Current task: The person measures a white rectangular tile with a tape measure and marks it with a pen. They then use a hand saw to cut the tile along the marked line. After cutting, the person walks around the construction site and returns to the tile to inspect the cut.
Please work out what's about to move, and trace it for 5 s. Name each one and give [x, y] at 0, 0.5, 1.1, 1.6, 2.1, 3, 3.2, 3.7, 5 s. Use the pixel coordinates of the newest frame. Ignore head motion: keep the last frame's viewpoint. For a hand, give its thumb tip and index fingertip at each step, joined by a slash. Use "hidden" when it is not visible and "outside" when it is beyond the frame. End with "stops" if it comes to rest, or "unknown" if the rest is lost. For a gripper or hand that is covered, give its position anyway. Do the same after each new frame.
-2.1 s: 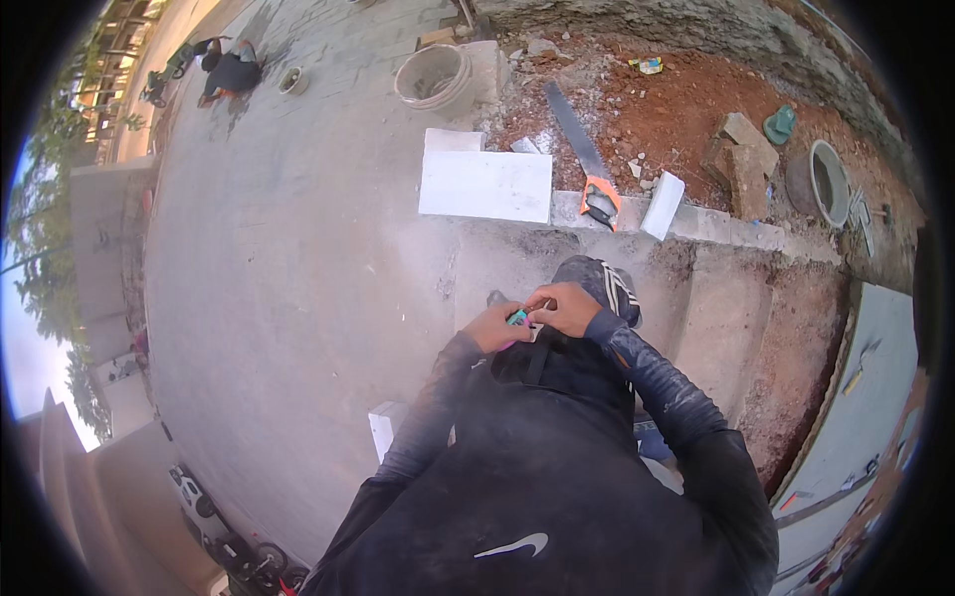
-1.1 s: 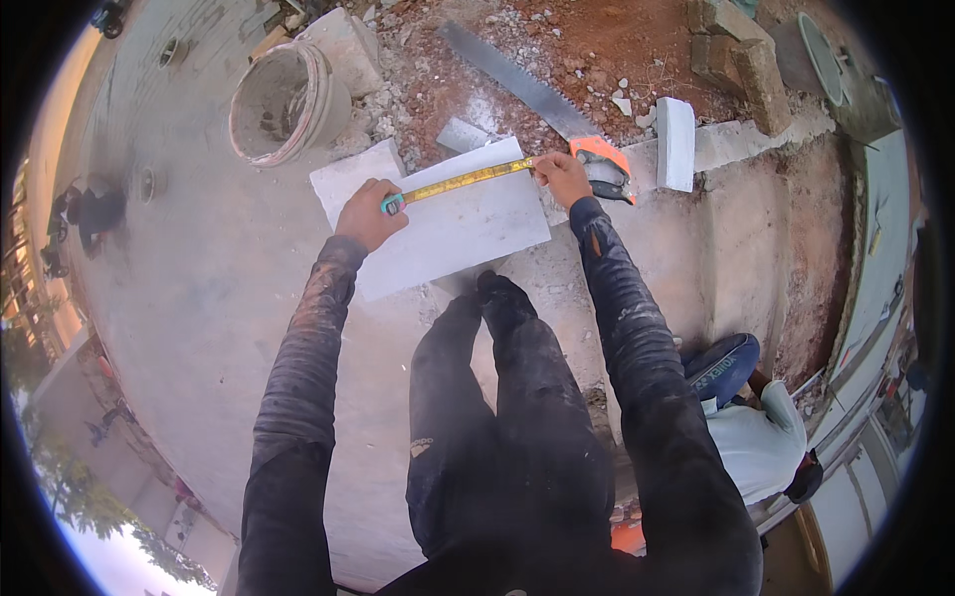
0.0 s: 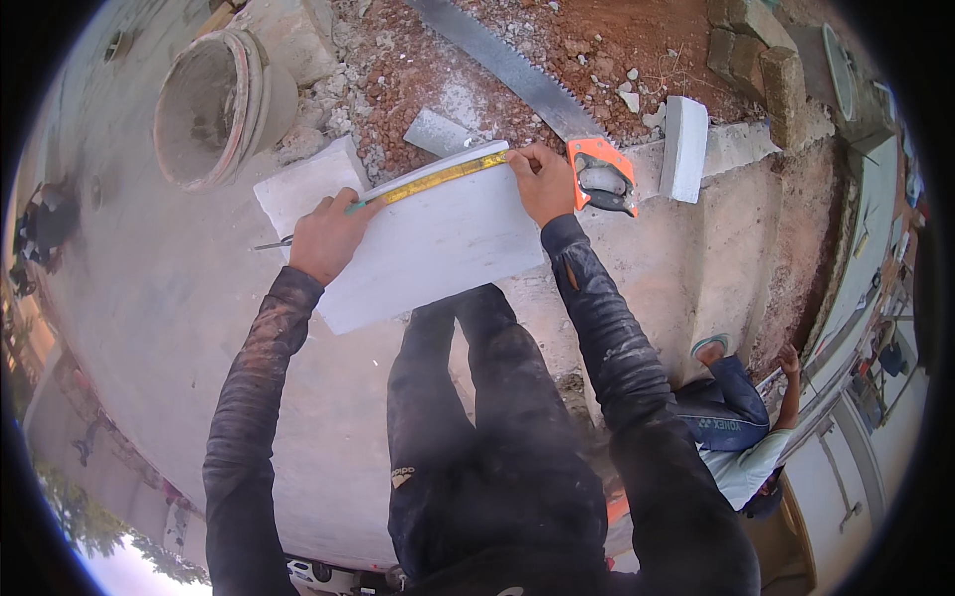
teal tape measure with yellow blade: [358, 207] [363, 202] [369, 201] [378, 202] [371, 202] [352, 212] [352, 212] [343, 206] [361, 197]
right hand: [512, 155]/[517, 160] [584, 211]/[593, 192] [555, 150]/[559, 143] [352, 124]/[346, 123] [337, 120]/[339, 122] outside [531, 5]/[532, 5] [599, 68]/[602, 60] [586, 116]/[579, 104]

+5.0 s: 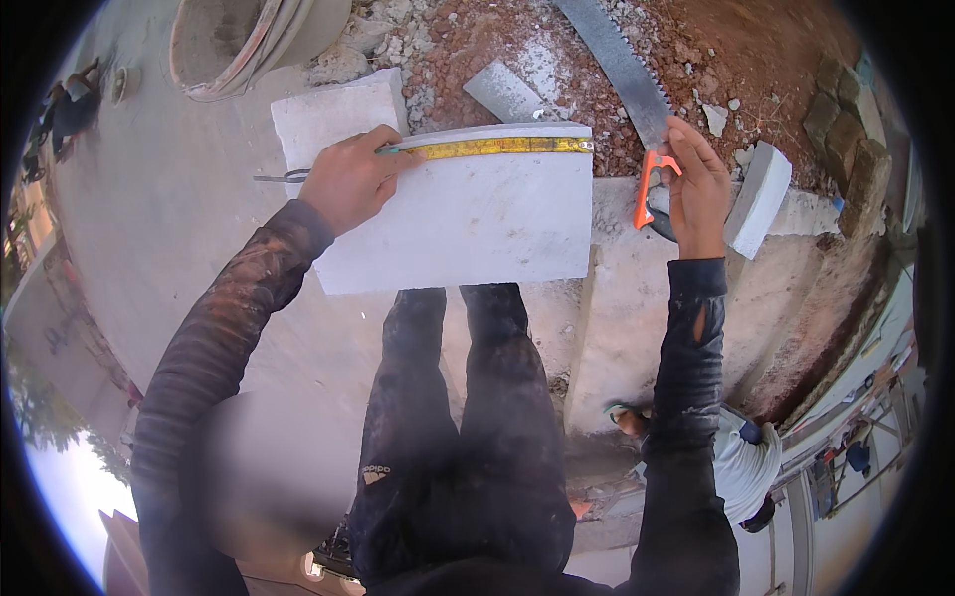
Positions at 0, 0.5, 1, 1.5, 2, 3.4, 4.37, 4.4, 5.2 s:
teal tape measure with yellow blade: [391, 150] [412, 152] [419, 152] [421, 152] [423, 151] [458, 280] [456, 271] stops
left hand: [387, 174]/[415, 160] [394, 170]/[423, 157] [393, 169]/[420, 158] [396, 168]/[423, 156] [399, 168]/[424, 157] [435, 300]/[456, 280] [434, 293]/[455, 274] [434, 293]/[455, 274] [426, 292]/[448, 273]
right hand: [676, 136]/[671, 120] [571, 92]/[563, 81] [520, 120]/[522, 115] [521, 119]/[525, 115] [521, 122]/[525, 120] [612, 259]/[613, 259] [604, 261]/[608, 258] [604, 260]/[607, 258] [530, 293]/[530, 290]

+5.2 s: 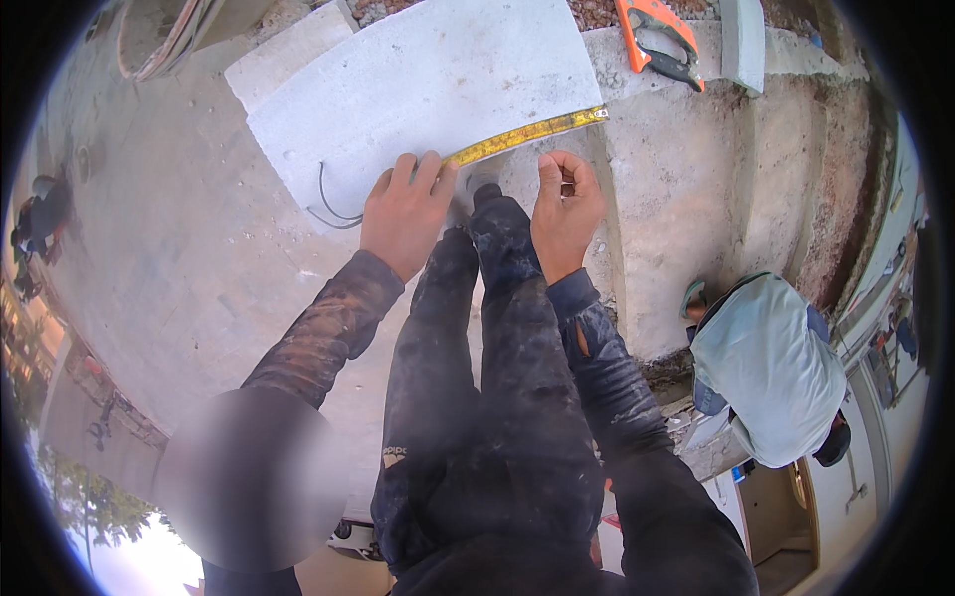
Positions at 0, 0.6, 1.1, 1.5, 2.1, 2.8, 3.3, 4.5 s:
teal tape measure with yellow blade: [452, 161] [450, 161] [448, 163] [438, 165] [316, 117] [310, 124] [311, 121] [278, 41]
hand saw with orange handle: [649, 27] [649, 27] [649, 27] [649, 27] [649, 27] [649, 27] [649, 27] outside
left hand: [431, 196]/[450, 166] [432, 196]/[452, 164] [432, 195]/[449, 163] [426, 191]/[447, 165] [330, 126]/[336, 96] [326, 134]/[335, 104] [329, 132]/[336, 101] [288, 69]/[296, 43]
right hand: [549, 159]/[549, 159] [537, 150]/[538, 152] [533, 147]/[534, 153] [547, 214]/[548, 218] [525, 183]/[528, 184] [514, 187]/[519, 192] [515, 181]/[519, 187] [636, 96]/[648, 69]

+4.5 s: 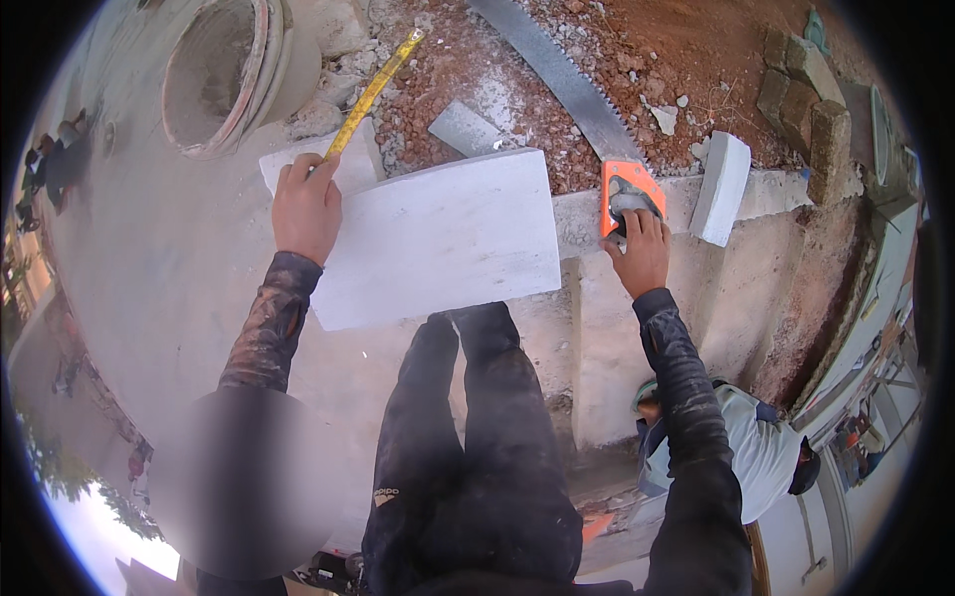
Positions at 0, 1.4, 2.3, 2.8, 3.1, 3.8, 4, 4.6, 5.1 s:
teal tape measure with yellow blade: [322, 164] [399, 125] hidden hidden hidden [398, 165] stops
hand saw with orange handle: [585, 101] [487, 286] [483, 303] [474, 314] [464, 314] [472, 335] [472, 341] [474, 372] [468, 371]
left hand: [327, 184]/[336, 159] [398, 138]/[396, 131] [408, 132]/[396, 124] [417, 118]/[399, 113] [415, 123]/[408, 107] [422, 291]/[350, 239] unknown
right hand: [609, 240]/[624, 217] [509, 420]/[524, 429] [509, 407]/[518, 422] [515, 399]/[519, 410] [513, 397]/[516, 408] [511, 391]/[514, 400] [511, 388]/[514, 398] [511, 391]/[511, 394] [510, 386]/[511, 388]

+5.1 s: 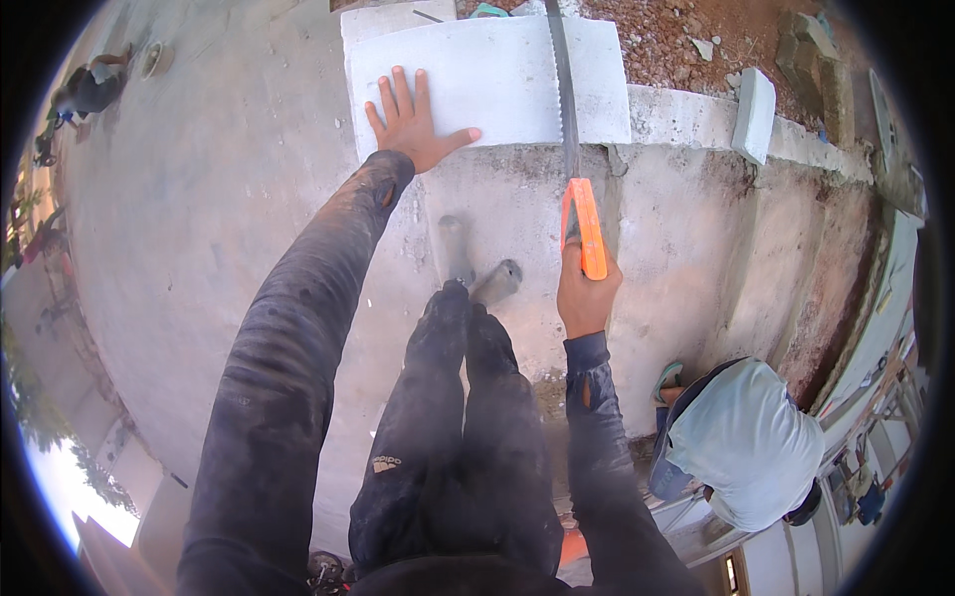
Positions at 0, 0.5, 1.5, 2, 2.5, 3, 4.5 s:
hand saw with orange handle: [569, 110] [570, 123] [570, 107] [571, 90] [568, 97] [568, 117] [567, 102]
right hand: [575, 245]/[574, 251] [576, 262]/[574, 268] [576, 247]/[575, 252] [581, 214]/[580, 219] [577, 221]/[576, 228] [576, 265]/[575, 271] [571, 235]/[575, 240]

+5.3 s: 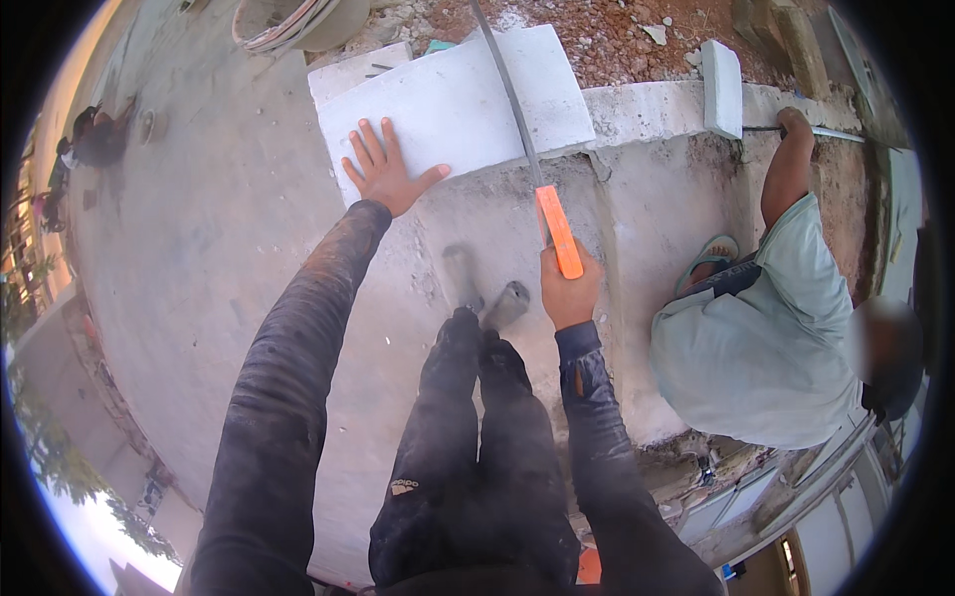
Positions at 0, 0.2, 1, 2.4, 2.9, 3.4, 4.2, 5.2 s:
hand saw with orange handle: [522, 125] [528, 157] [517, 112] [536, 170] [533, 137] [519, 119] [525, 126] [550, 185]
left hand: [448, 173]/[382, 122] [441, 170]/[373, 122] [466, 94]/[419, 66] unknown
right hand: [552, 252]/[557, 262] [567, 305]/[570, 311] [548, 245]/[553, 251] [572, 309]/[574, 316] [572, 274]/[574, 284] [556, 248]/[562, 258] [566, 257]/[570, 267] [583, 308]/[587, 318]

